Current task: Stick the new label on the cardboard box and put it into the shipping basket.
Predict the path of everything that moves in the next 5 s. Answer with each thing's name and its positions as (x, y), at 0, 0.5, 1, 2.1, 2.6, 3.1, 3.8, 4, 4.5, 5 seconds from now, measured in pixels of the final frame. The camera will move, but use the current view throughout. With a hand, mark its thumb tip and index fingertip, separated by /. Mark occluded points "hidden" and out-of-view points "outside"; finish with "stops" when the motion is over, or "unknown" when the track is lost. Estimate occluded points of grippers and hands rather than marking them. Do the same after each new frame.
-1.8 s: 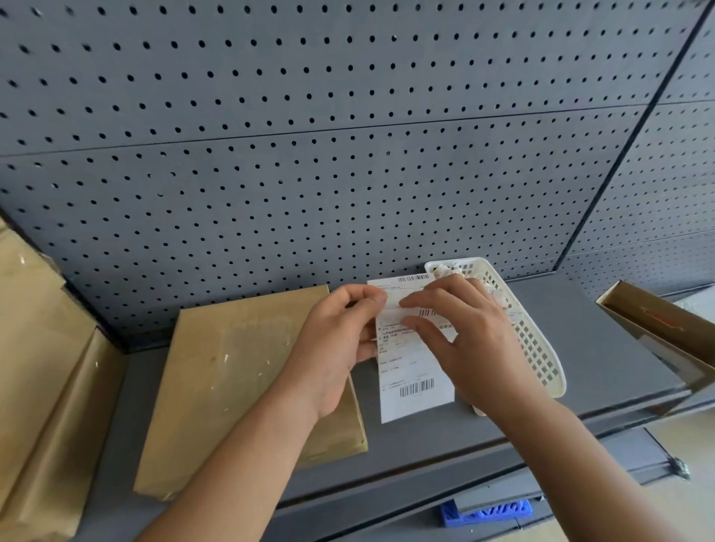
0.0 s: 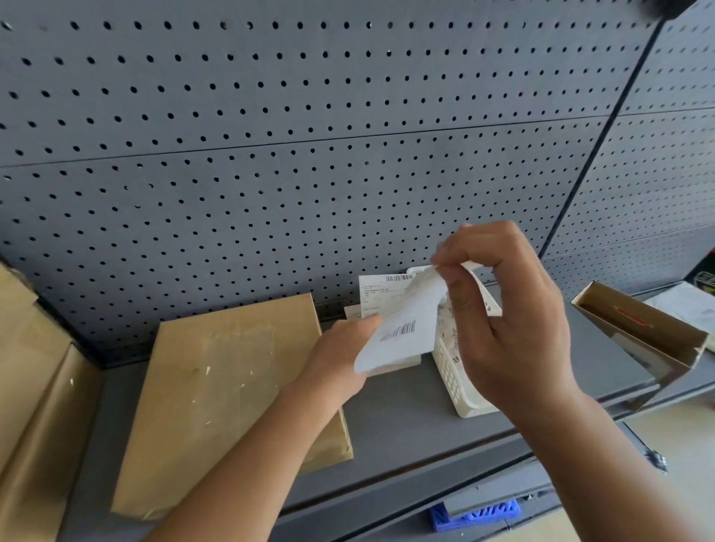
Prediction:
new white shipping label: (404, 322) (397, 319) (389, 316) (242, 371) (235, 373) (239, 373) (236, 380) (237, 380) (240, 377) (224, 377)
label strip with backing paper: (382, 307) (366, 331) (347, 358) stops

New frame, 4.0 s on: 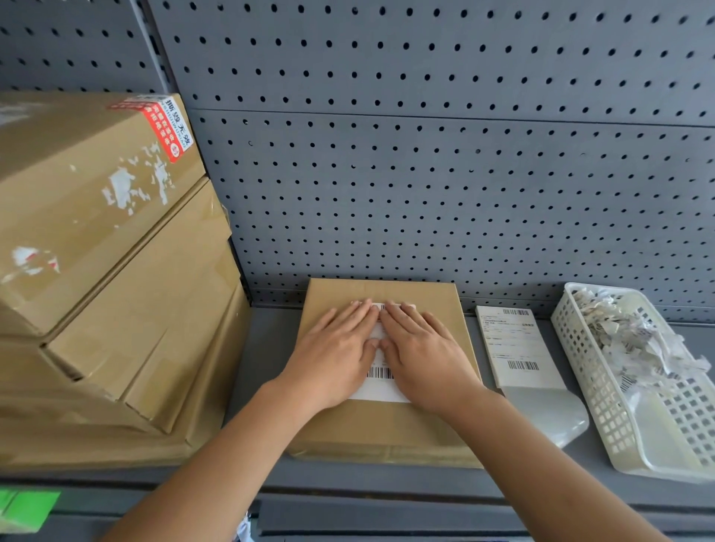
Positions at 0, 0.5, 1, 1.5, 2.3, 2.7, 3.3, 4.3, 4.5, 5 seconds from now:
left hand: (375, 334)/(376, 297) (360, 326)/(356, 292) (379, 374)/(380, 327) (370, 388)/(368, 331) (370, 419)/(361, 394) (356, 444)/(358, 364) (346, 395)/(341, 336) (350, 328)/(339, 291) (331, 329)/(311, 292) (322, 371)/(323, 353)
right hand: (388, 338)/(385, 313) (409, 335)/(413, 303) (389, 371)/(382, 335) (396, 384)/(395, 347) (378, 429)/(379, 390) (399, 436)/(404, 394) (435, 411)/(427, 352) (412, 335)/(421, 300) (425, 339)/(441, 300) (459, 380)/(459, 358)

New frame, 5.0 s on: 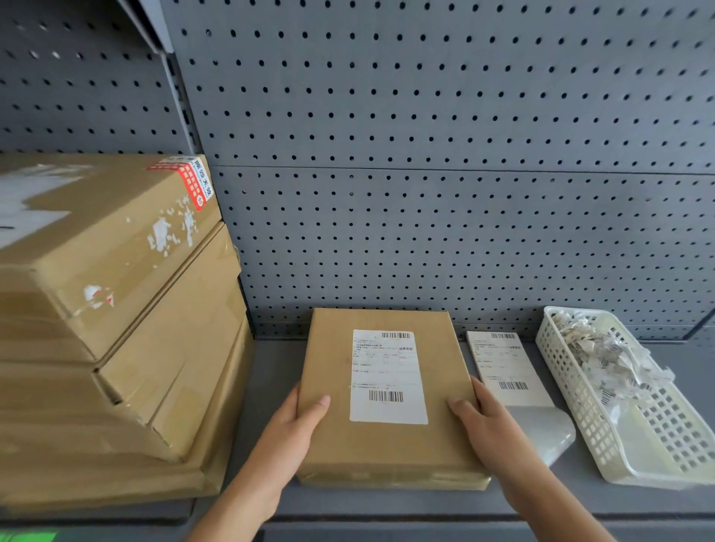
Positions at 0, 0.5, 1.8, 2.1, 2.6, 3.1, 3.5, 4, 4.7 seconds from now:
plain flat cardboard box: (389, 393) (437, 365) hidden hidden hidden outside outside outside outside
new white shipping label: (387, 375) (439, 352) hidden hidden hidden outside outside outside outside
left hand: (328, 395)/(328, 378) (361, 362)/(363, 331) outside outside unknown
right hand: (454, 399)/(453, 378) (525, 396)/(541, 360) unknown

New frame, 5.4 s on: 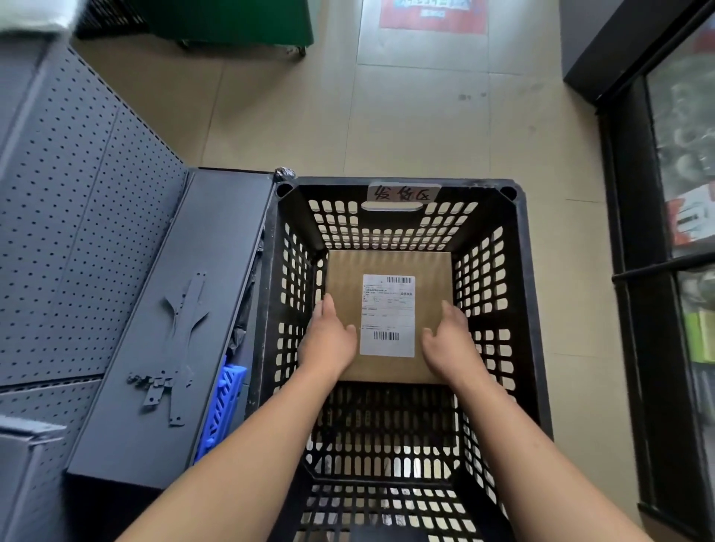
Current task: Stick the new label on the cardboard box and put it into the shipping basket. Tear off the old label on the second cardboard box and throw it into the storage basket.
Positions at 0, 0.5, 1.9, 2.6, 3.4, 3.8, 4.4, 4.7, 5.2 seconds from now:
plain flat cardboard box: (389, 316) (389, 339) hidden hidden hidden hidden hidden hidden hidden
new white shipping label: (388, 315) (389, 335) hidden hidden hidden hidden hidden hidden hidden
left hand: (349, 322)/(324, 289) (332, 287)/(327, 261) unknown
right hand: (429, 330)/(449, 303) (452, 306)/(452, 274) unknown

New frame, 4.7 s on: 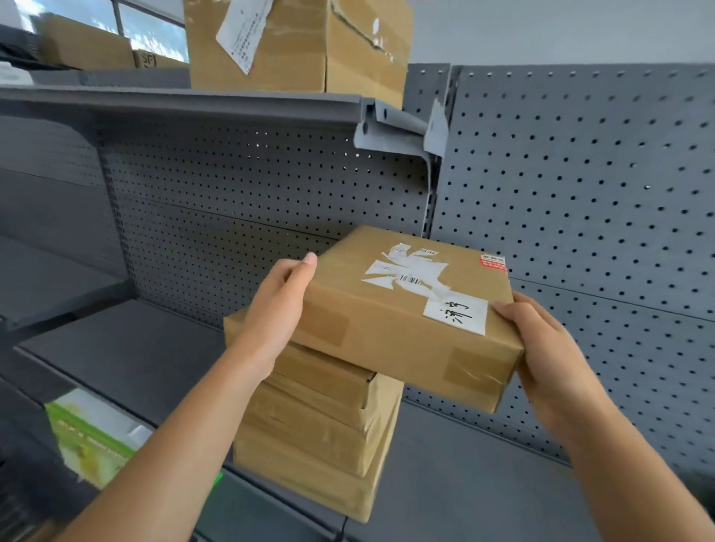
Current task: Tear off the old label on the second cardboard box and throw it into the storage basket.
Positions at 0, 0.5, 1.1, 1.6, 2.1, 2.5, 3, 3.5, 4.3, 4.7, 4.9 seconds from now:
cardboard box with torn label and red sticker: (404, 311) (552, 375) (576, 456) (552, 497) (536, 509) stops
left hand: (309, 251)/(318, 273) (459, 325)/(453, 321) (500, 427)/(490, 411) (481, 471)/(472, 454) (468, 491)/(457, 474) (470, 470)/(465, 437) (491, 453)/(493, 426) (497, 454)/(508, 434) (497, 455)/(505, 440) stops
right hand: (497, 305)/(483, 293) (686, 386)/(660, 358) (704, 495)/(678, 449) (657, 536)/(635, 489) outside/(624, 506) (646, 538)/(639, 492) (621, 497)/(604, 458) (575, 476)/(553, 448) (523, 433)/(512, 433) (529, 442)/(521, 442) (518, 441)/(512, 435)

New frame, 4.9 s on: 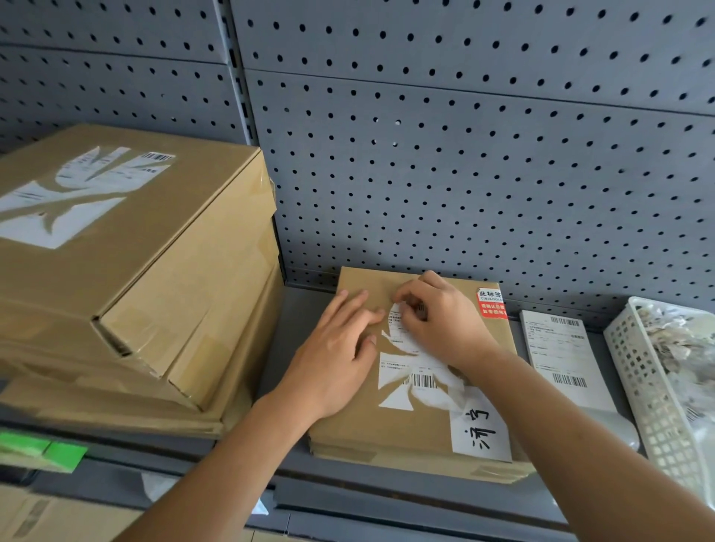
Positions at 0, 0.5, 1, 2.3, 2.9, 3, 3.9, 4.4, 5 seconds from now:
right hand: (404, 308)/(397, 303) (403, 297)/(396, 299) (408, 300)/(402, 294) (430, 288)/(425, 292) (402, 319)/(401, 317) (406, 319)/(402, 321) (446, 302)/(427, 300) (441, 299)/(424, 300) (438, 301)/(422, 303)

